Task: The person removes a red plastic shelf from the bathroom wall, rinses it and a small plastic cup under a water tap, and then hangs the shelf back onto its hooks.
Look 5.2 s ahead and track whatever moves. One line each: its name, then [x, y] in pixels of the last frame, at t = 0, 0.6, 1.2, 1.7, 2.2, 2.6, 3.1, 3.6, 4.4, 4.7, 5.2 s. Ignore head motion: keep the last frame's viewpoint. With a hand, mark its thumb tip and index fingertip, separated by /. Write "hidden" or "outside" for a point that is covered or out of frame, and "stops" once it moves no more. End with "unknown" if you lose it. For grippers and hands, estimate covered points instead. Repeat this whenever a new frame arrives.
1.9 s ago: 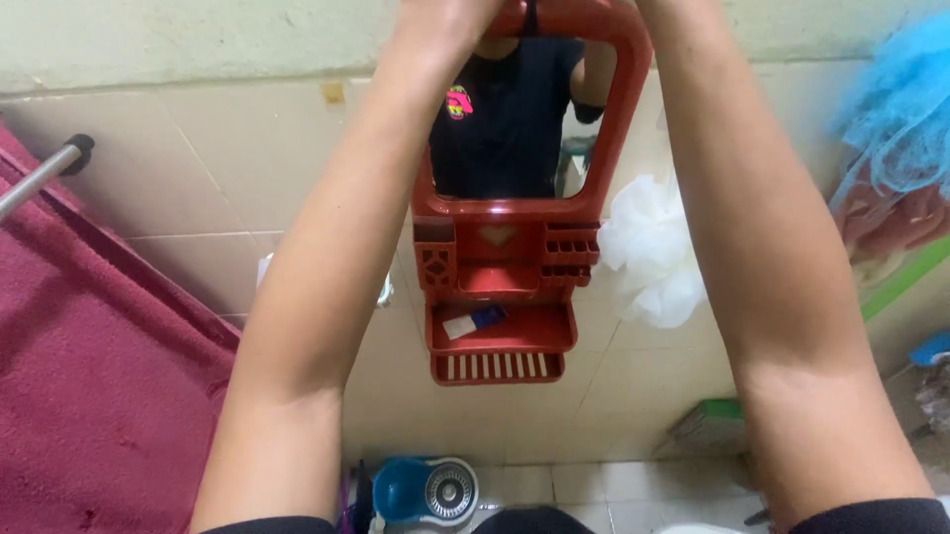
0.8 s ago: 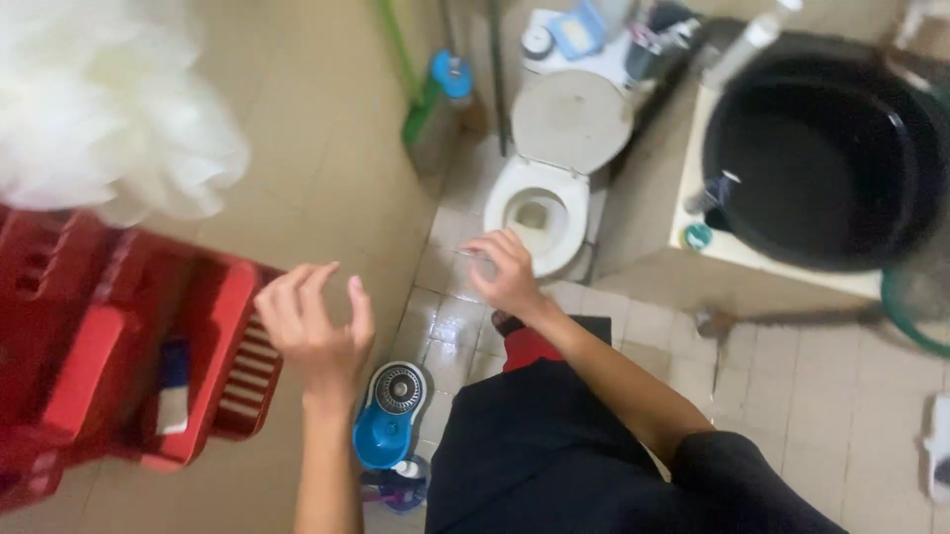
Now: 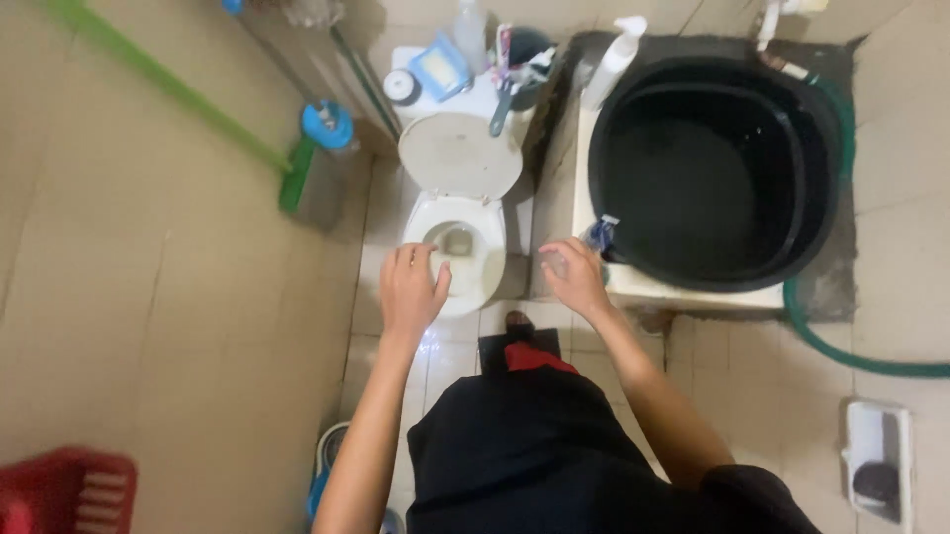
clear plastic cup: [592, 242] [592, 242] [592, 242] [594, 247] [588, 233] [554, 213] [534, 211] [547, 209] [536, 231] [516, 243] [448, 230]
bunch of blue razors: [603, 231] [603, 231] [603, 231] [607, 240] [602, 226] [568, 201] [557, 184] [572, 170] [605, 131] [564, 143] [495, 166]
small razor cartridge: hidden hidden hidden hidden hidden hidden hidden hidden hidden [510, 235] [442, 229]
left hand: [443, 264]/[434, 253] [518, 179]/[506, 161] [564, 248]/[566, 219] [596, 258]/[597, 233] [593, 250]/[583, 220] [568, 222]/[550, 197] [554, 219]/[533, 188] [569, 210]/[544, 182] [548, 223]/[526, 211] [533, 226]/[501, 221] [472, 219]/[434, 215]
right hand: [546, 264]/[541, 250] [637, 210]/[637, 196] [622, 265]/[624, 220] [594, 260]/[608, 230] [588, 243]/[598, 218] [549, 214]/[549, 191] [536, 188]/[538, 179] [547, 168]/[554, 164] [601, 101]/[604, 115] [566, 115]/[574, 129] [500, 152]/[505, 164]

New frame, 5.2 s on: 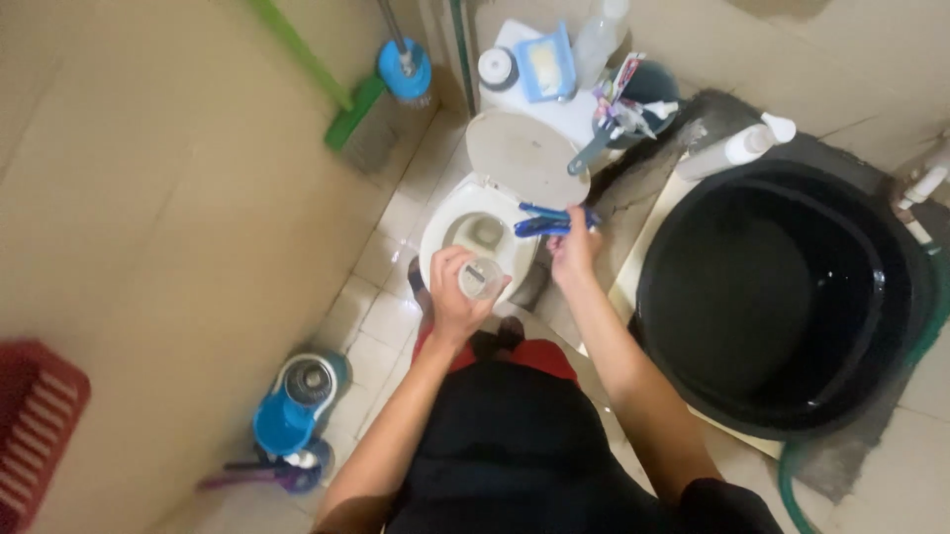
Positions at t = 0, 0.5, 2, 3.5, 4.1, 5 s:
clear plastic cup: [479, 279] [399, 205] [405, 235] [484, 199] [411, 209] [343, 202]
bunch of blue razors: [557, 221] [555, 154] [583, 111] stops
small razor cartridge: [473, 276] [398, 209] [403, 238] hidden [525, 199] [561, 135]
left hand: [508, 277]/[471, 259] [429, 214]/[397, 190] [429, 251]/[406, 224] [508, 233]/[486, 176] [429, 228]/[399, 203] [379, 222]/[334, 193]
right hand: [568, 203]/[568, 216] [575, 153]/[561, 168] [598, 113]/[588, 141] [522, 185]/[489, 180] [541, 188]/[518, 175] [578, 130]/[564, 132]

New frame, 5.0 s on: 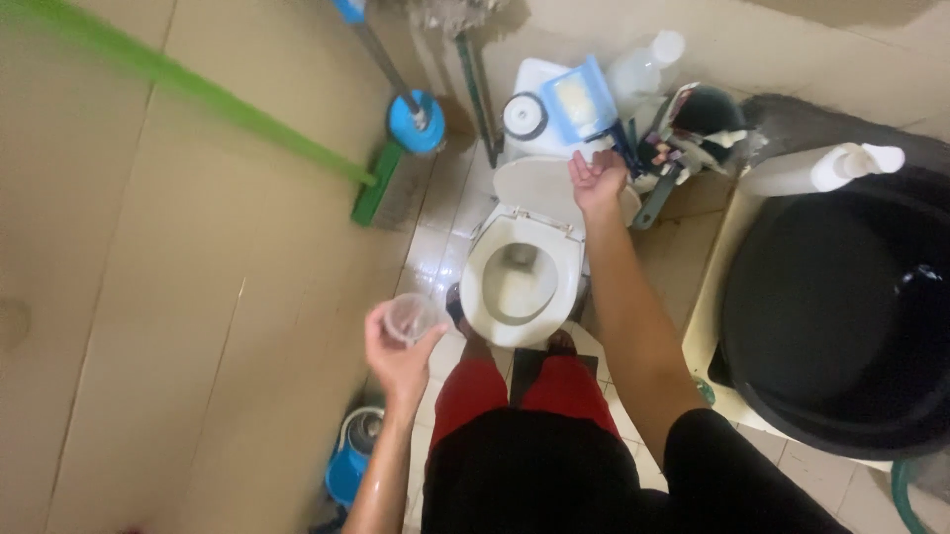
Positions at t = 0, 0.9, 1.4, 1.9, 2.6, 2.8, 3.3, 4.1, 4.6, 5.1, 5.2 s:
clear plastic cup: [411, 319] [618, 465] outside outside outside outside outside outside outside outside outside
left hand: [450, 327]/[396, 306] [657, 468]/[613, 443] outside outside outside outside outside outside outside outside outside
right hand: [619, 152]/[603, 156] [694, 398]/[689, 370] outside outside outside outside outside outside outside outside outside

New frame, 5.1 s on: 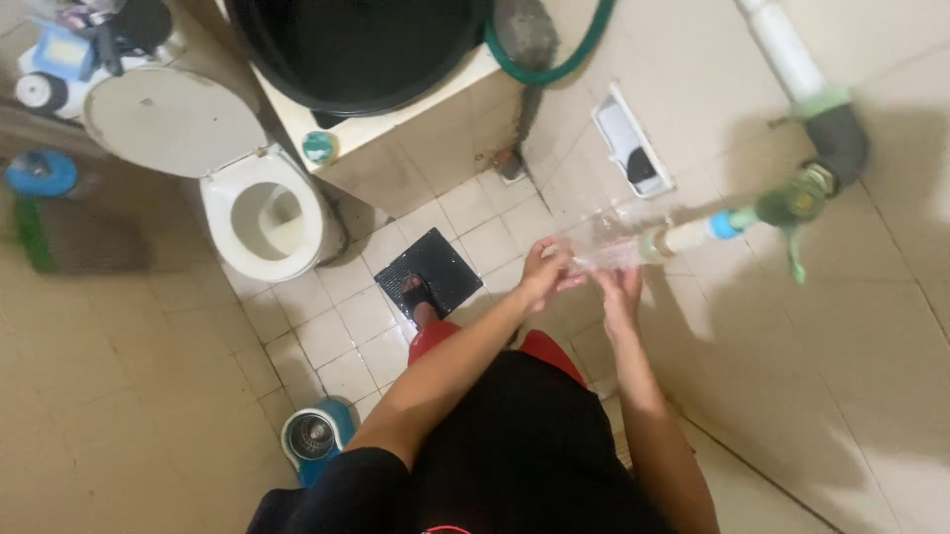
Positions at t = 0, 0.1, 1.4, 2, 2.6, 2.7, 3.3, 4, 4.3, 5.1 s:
clear plastic cup: [582, 255] [564, 263] [306, 265] [519, 244] [516, 259] [507, 254] [457, 250] [446, 260] [457, 263] [517, 277]
round green and yellow sponge: [318, 147] [318, 147] [403, 199] [578, 241] [539, 263] [527, 259] [466, 264] [445, 248] [460, 256] [510, 241]
left hand: [572, 256]/[559, 237] [563, 271]/[546, 235] [311, 275]/[297, 263] [490, 219]/[499, 220] [498, 223]/[508, 227] [495, 223]/[502, 227] [449, 216]/[456, 223] [445, 205]/[447, 225] [459, 223]/[454, 229] [528, 255]/[518, 219]
right hand: [590, 267]/[614, 248] [591, 263]/[597, 262] [399, 208]/[406, 184] [594, 241]/[580, 236] [541, 268]/[537, 255] [532, 267]/[530, 253] [476, 278]/[474, 278] [458, 302]/[455, 290] [465, 290]/[470, 294] [487, 290]/[500, 269]

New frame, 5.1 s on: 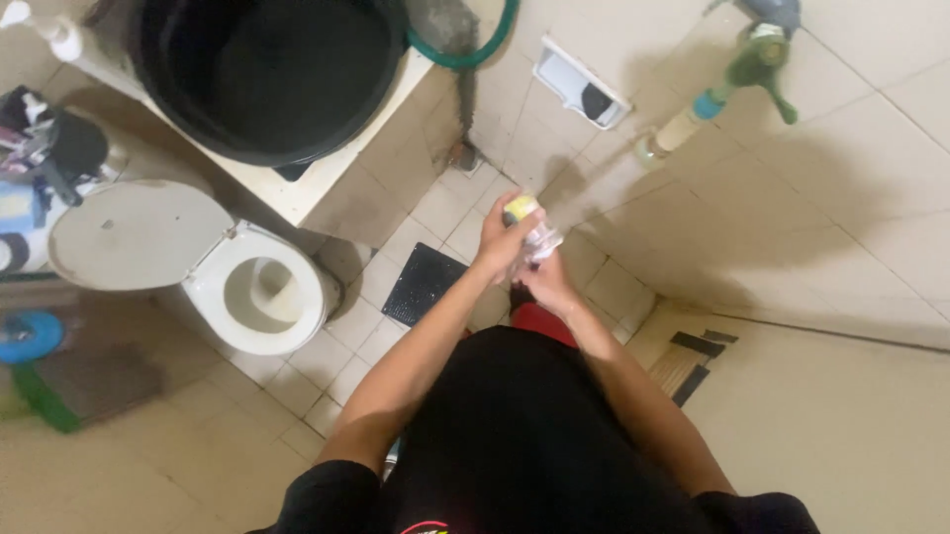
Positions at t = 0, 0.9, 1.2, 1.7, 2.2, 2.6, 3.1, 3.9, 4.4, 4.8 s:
clear plastic cup: [537, 240] [557, 231] [568, 223] [549, 209] [564, 223] [569, 218] [538, 193] [558, 219] [561, 224] [554, 227]
round green and yellow sponge: [520, 211] [530, 205] [549, 201] [571, 217] [536, 203] [545, 195] [568, 215] [561, 198] [577, 203] [575, 184]
left hand: [543, 214]/[517, 189] [564, 187]/[514, 183] [575, 200]/[537, 171] [562, 200]/[545, 182] [561, 193]/[542, 182] [571, 185]/[528, 180] [559, 175]/[511, 170] [574, 249]/[529, 175] [588, 246]/[537, 182] [572, 241]/[537, 194]
right hand: [513, 265]/[517, 242] [539, 255]/[540, 250] [549, 247]/[550, 232] [559, 234]/[565, 224] [551, 251]/[553, 240] [556, 244]/[560, 242] [556, 226]/[560, 223] [561, 212]/[556, 201] [549, 209]/[555, 202] [591, 181]/[584, 166]

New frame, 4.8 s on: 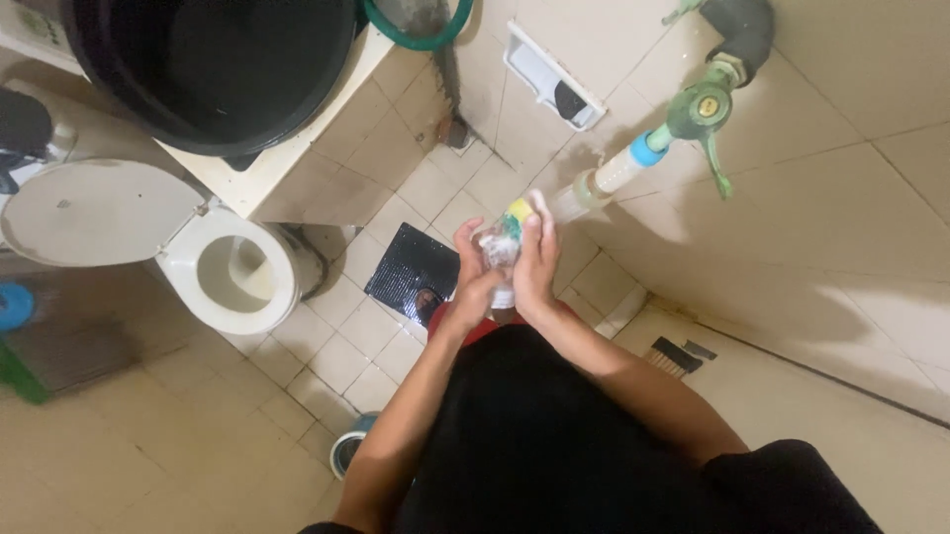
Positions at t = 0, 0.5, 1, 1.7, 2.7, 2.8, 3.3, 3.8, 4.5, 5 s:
clear plastic cup: [497, 260] [489, 270] [476, 241] [481, 266] [444, 256] [455, 266] [560, 211] [553, 220] [551, 211] [548, 220]
round green and yellow sponge: [520, 217] [536, 202] [496, 223] [494, 232] [529, 218] [538, 207] [574, 250] [574, 239] [548, 266] [553, 273]
left hand: [513, 279]/[483, 220] [507, 288]/[478, 242] [480, 223]/[477, 207] [489, 236]/[495, 234] [453, 232]/[408, 243] [464, 244]/[419, 253] [575, 224]/[550, 204] [555, 243]/[553, 191] [564, 232]/[544, 188] [566, 242]/[543, 211]
right hand: [533, 218]/[533, 195] [556, 183]/[540, 181] [490, 238]/[490, 213] [487, 246]/[479, 248] [534, 194]/[533, 202] [539, 185]/[538, 193] [571, 214]/[571, 224] [538, 247]/[560, 226] [558, 221]/[540, 233] [556, 245]/[551, 258]

